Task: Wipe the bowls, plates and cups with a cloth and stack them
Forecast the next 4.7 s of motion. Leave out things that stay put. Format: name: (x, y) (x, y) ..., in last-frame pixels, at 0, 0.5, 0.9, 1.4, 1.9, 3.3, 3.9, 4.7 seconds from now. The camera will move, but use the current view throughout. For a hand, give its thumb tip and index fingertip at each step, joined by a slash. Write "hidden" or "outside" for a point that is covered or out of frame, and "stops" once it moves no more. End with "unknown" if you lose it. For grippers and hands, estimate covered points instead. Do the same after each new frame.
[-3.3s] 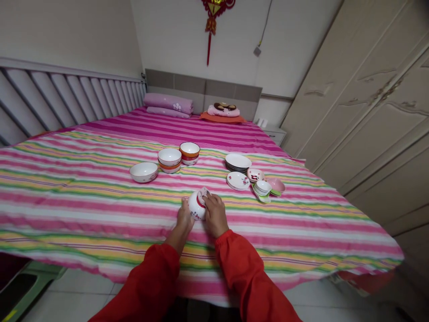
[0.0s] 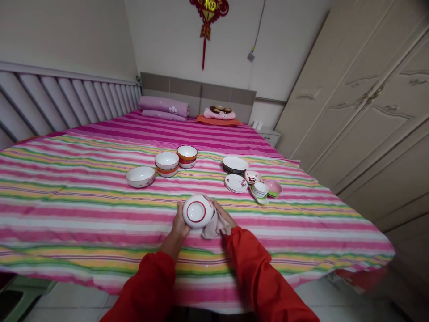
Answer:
white floral bowl with red foot ring: (198, 211) (205, 199) (202, 208) (205, 204) (209, 205) (195, 200) (197, 195) (242, 195)
small pale wiping cloth: (214, 225) (202, 214) (194, 218) (196, 213) (208, 209) (220, 208) (215, 213) (217, 205)
left hand: (180, 202)/(190, 199) (183, 200)/(196, 199) (188, 201)/(195, 203) (199, 208)/(198, 202) (206, 210)/(202, 200) (186, 201)/(190, 195) (191, 198)/(191, 190) (234, 192)/(233, 193)
right hand: (212, 199)/(202, 207) (196, 202)/(197, 208) (193, 227)/(193, 221) (195, 221)/(193, 215) (204, 221)/(208, 207) (215, 216)/(220, 206) (210, 221)/(215, 210) (213, 220)/(214, 208)

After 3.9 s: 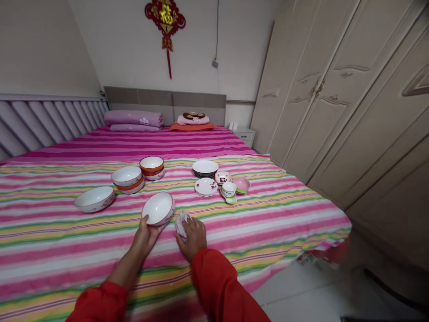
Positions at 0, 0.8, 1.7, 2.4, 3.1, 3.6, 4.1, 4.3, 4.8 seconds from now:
white floral bowl with red foot ring: (158, 208) (210, 198) (212, 200) stops
white floral bowl with red foot ring: (95, 199) (95, 199) (95, 199) (95, 199) (95, 199) (95, 199) (103, 204) (139, 204) (172, 213)
small pale wiping cloth: (181, 224) (184, 214) (182, 225) (184, 233) (182, 225) (183, 225) (182, 224) (183, 224) (180, 220)
left hand: (152, 213)/(154, 204) (201, 197)/(203, 199) (195, 192)/(196, 202) (207, 200)/(207, 204) (189, 189)/(191, 199) unknown
right hand: (176, 234)/(181, 221) (180, 232)/(181, 218) (182, 233)/(183, 221) (182, 234)/(183, 223) (183, 235)/(182, 221) (182, 235)/(182, 223) (181, 232)/(183, 222) (183, 230)/(182, 220) (181, 210)/(182, 200)

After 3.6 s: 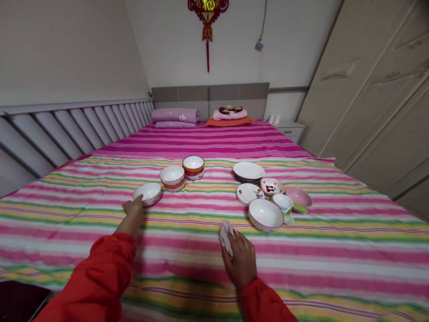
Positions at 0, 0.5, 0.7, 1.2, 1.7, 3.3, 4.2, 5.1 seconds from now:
white floral bowl with red foot ring: (148, 194) (152, 200) (183, 207) (214, 222) (216, 222) hidden (215, 220) (209, 231)
small pale wiping cloth: (226, 236) (226, 235) (227, 235) (227, 234) (212, 233) (214, 236) (206, 229) (223, 241)
right hand: (226, 247)/(226, 233) (225, 244)/(226, 232) (228, 243)/(226, 231) (228, 223)/(228, 210) (216, 244)/(212, 231) (215, 243)/(209, 234) (202, 252)/(201, 226) (220, 219)/(215, 222)

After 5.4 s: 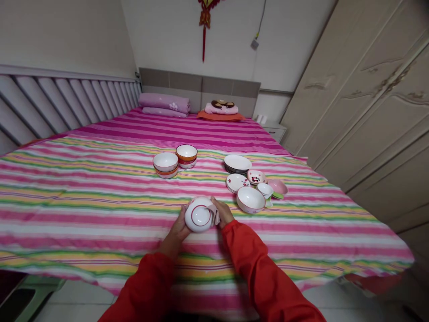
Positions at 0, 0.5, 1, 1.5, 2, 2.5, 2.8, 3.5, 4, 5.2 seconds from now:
white floral bowl with red foot ring: (200, 215) (201, 216) (200, 216) (201, 212) (205, 205) (207, 207) (206, 207) (202, 209) stops
small pale wiping cloth: (214, 216) (198, 200) (191, 203) (207, 229) (193, 208) (184, 214) (188, 207) (209, 224) (206, 215) (213, 213)
right hand: (213, 195)/(211, 203) (199, 195)/(194, 197) (192, 204)/(187, 205) (211, 224)/(213, 208) (195, 213)/(189, 200) (184, 206)/(184, 203) (185, 221)/(179, 211) (216, 207)/(213, 201) (209, 225)/(206, 207) (211, 193)/(206, 189)

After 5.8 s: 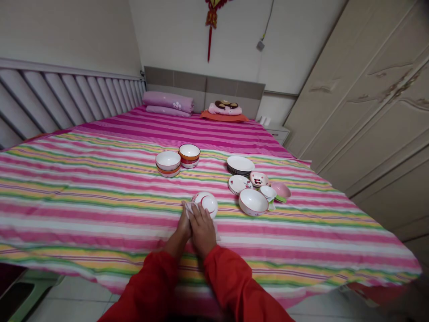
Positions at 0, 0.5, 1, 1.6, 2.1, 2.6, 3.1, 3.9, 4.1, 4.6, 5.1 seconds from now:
white floral bowl with red foot ring: (206, 205) (202, 208) (197, 207) (244, 189) (253, 194) (257, 199) stops
white floral bowl with pink rim: (168, 161) (168, 161) (168, 161) (168, 161) (168, 161) (168, 161) (168, 159) (163, 159) (162, 159) (190, 191) (202, 202)
small pale wiping cloth: (190, 208) (210, 210) (216, 231) (216, 234) (215, 237) (212, 236) (217, 225) (218, 224) (217, 226) (218, 229) (222, 227)
left hand: (185, 202)/(198, 199) (185, 200)/(198, 195) (178, 201)/(192, 194) (250, 196)/(240, 196) (260, 210)/(252, 207) (258, 207)/(258, 199) (169, 157)/(152, 158) unknown
right hand: (193, 223)/(185, 209) (207, 190)/(204, 196) (221, 211)/(216, 205) (220, 214)/(218, 204) (217, 215)/(217, 201) (218, 214)/(215, 202) (221, 214)/(218, 204) (221, 213)/(217, 205) (221, 213)/(217, 205) (222, 213)/(218, 206) (228, 208)/(226, 203)

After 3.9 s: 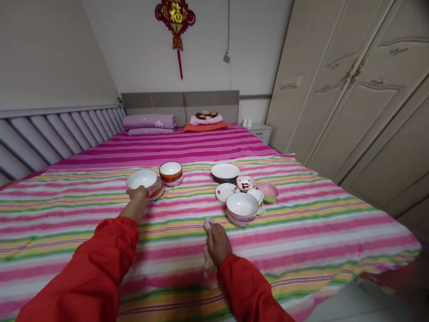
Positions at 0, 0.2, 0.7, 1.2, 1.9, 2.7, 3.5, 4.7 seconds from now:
white floral bowl with pink rim: (142, 184) (140, 184) (175, 212) (189, 222) (194, 223) (193, 219) (189, 224) (189, 233)
small pale wiping cloth: (208, 243) (208, 246) (209, 249) (212, 247) (188, 236) (186, 222) (187, 212) (194, 215)
right hand: (210, 231)/(205, 222) (210, 231)/(205, 222) (211, 231)/(206, 223) (215, 224)/(214, 218) (191, 246)/(185, 233) (185, 227)/(184, 221) (189, 223)/(183, 216) (199, 223)/(189, 212)

